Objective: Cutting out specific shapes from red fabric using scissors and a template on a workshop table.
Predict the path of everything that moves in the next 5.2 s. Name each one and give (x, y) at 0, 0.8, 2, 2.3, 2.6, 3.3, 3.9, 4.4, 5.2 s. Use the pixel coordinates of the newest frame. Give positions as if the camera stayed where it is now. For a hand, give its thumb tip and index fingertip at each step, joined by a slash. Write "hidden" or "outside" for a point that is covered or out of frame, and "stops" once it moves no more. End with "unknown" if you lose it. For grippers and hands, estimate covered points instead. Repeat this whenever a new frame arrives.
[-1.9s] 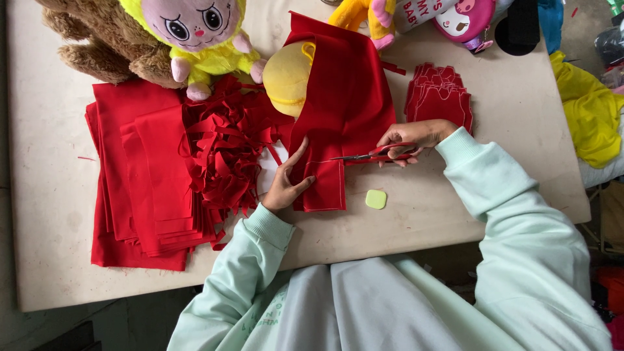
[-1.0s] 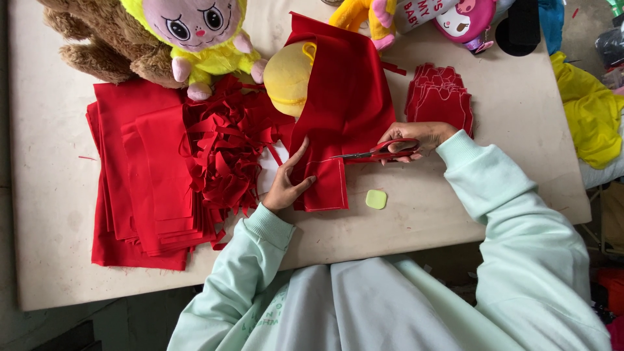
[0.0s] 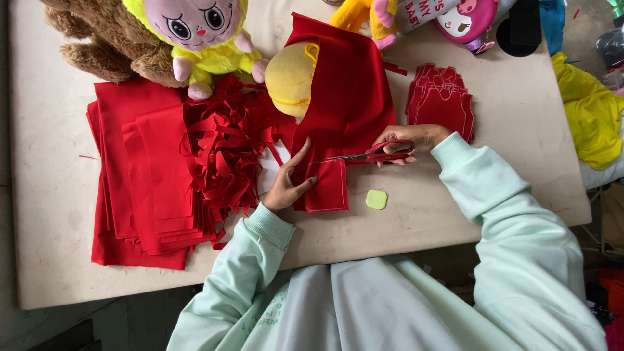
right hand: (382, 151)/(379, 166) (381, 162)/(379, 172) (378, 165)/(375, 170) (376, 161)/(375, 168) (377, 165)/(378, 169) (370, 164)/(370, 170) (368, 168)/(367, 173) (371, 167)/(368, 173) (374, 166)/(374, 170)

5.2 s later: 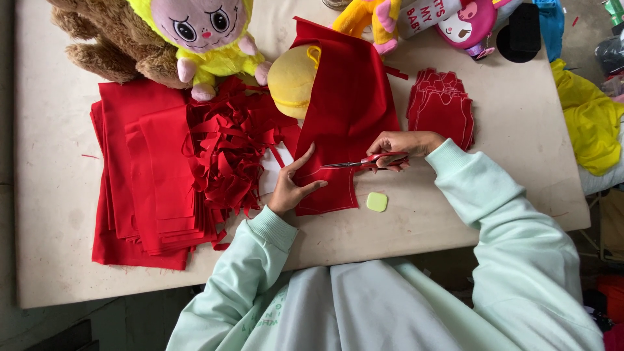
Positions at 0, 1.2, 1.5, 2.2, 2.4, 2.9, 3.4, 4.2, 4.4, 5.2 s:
red-handled scissors: (367, 163) (360, 163) (355, 165) (356, 164) (351, 165) (354, 164) (348, 166) (356, 164) (352, 166) (349, 167)
right hand: (375, 168)/(375, 172) (368, 170)/(367, 173) (362, 172)/(361, 175) (364, 172)/(363, 173) (359, 173)/(356, 176) (359, 170)/(360, 173) (354, 175)/(354, 176) (365, 172)/(366, 172) (359, 176)/(359, 176) (358, 176)/(358, 176)

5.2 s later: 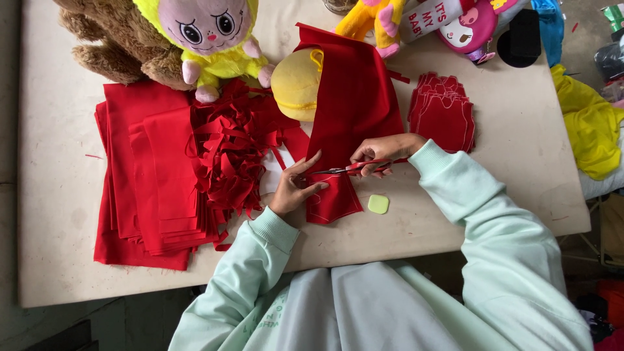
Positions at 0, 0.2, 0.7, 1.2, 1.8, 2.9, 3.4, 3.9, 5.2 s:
red-handled scissors: (351, 169) (346, 170) (349, 168) (344, 170) (344, 169) (342, 153) (349, 159) (359, 148) (388, 98)
large red fabric sheet: (353, 102) (353, 102) (352, 103) (352, 103) (353, 103) (354, 101) (354, 101) (354, 101) (339, 113)
small red fabric piece with chalk outline: (332, 198) (332, 199) (332, 198) (332, 198) (333, 198) (329, 190) (315, 170) (320, 156) (264, 74)
round yellow plush pouch: (297, 85) (297, 85) (297, 85) (297, 85) (297, 85) (297, 85) (297, 85) (297, 85) (297, 64)
left hand: (326, 185)/(319, 151) (326, 184)/(319, 150) (324, 184)/(318, 150) (325, 186)/(318, 151) (326, 186)/(318, 149) (317, 181)/(301, 145) (301, 165)/(281, 121) (331, 172)/(324, 139) (282, 108)/(287, 57)
right hand: (361, 179)/(360, 178) (356, 180)/(356, 180) (356, 175)/(357, 176) (351, 176)/(352, 179) (352, 177)/(354, 178) (330, 178)/(333, 155) (327, 168)/(337, 151) (335, 157)/(351, 144) (364, 98)/(383, 89)

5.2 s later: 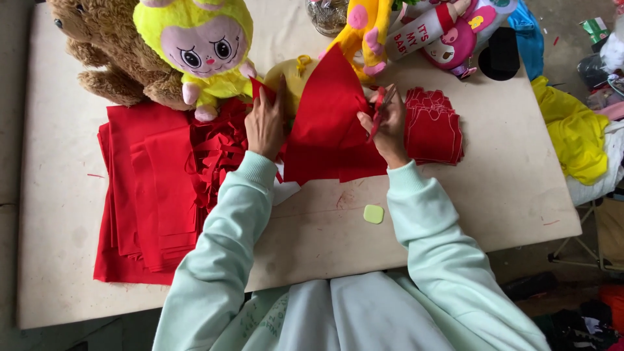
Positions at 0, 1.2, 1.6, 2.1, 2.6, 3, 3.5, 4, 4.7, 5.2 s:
red-handled scissors: (378, 112) (367, 132) (374, 135) (363, 145) (351, 149) (347, 165) (336, 188) (335, 194) (341, 198) (340, 198)
large red fabric sheet: (331, 127) (345, 168) stops
small red fabric piece with chalk outline: (261, 93) (259, 83) (299, 122) (302, 159) (294, 149) (276, 135) stops
round yellow plush pouch: (292, 83) (307, 75) (304, 69) stops
left hand: (278, 124)/(282, 77) (284, 100)/(279, 77) (303, 136)/(303, 108) (316, 166)/(315, 146) (312, 169)/(300, 133) (296, 160)/(274, 124) (295, 168)/(269, 133) (294, 165)/(258, 124) (300, 168)/(265, 125) (301, 171)/(264, 125)
right hand: (356, 112)/(373, 104) (352, 138)/(353, 136) (358, 142)/(354, 141) (332, 159)/(344, 149) (324, 168)/(334, 157) (337, 190)/(323, 171) (339, 222)/(321, 199) (340, 229)/(322, 211) (343, 226)/(328, 211) (345, 230)/(328, 211)

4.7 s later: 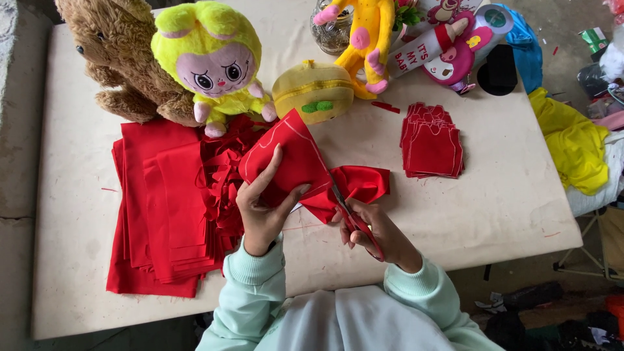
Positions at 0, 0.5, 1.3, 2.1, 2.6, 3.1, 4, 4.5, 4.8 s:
small red fabric piece with chalk outline: (287, 160) (286, 159) (286, 159) (281, 153) (289, 158) (294, 162) (292, 160) (292, 161) (300, 165)
left hand: (310, 187)/(278, 148) (311, 189)/(277, 148) (311, 192)/(276, 149) (306, 186)/(269, 145) (314, 192)/(281, 148) (318, 195)/(288, 151) (317, 194)/(285, 149) (318, 194)/(286, 150) (323, 203)/(299, 159)

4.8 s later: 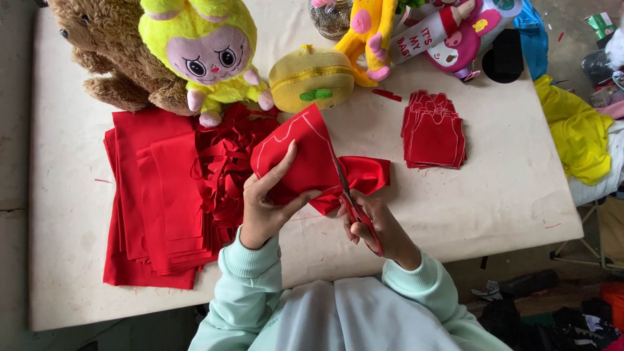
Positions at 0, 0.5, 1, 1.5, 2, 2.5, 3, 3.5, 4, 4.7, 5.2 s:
red-handled scissors: (352, 203) (351, 203) (350, 200) (346, 197) (345, 195) (347, 194) (346, 193) stops
left hand: (321, 195)/(295, 149) (322, 194)/(296, 147) (321, 190)/(294, 145) (320, 185)/(297, 142) (321, 184)/(301, 140) (323, 189)/(306, 145) (325, 187)/(306, 143) (323, 190)/(308, 149) (318, 182)/(305, 145) stops
right hand: (351, 232)/(340, 218) (348, 231)/(341, 218) (346, 226)/(339, 219) (340, 216)/(340, 220) (340, 210)/(336, 214) (343, 207)/(336, 211) (342, 206)/(336, 212) (343, 204)/(336, 208) (341, 206)/(335, 211) (336, 201)/(334, 209) (334, 201)/(335, 208)

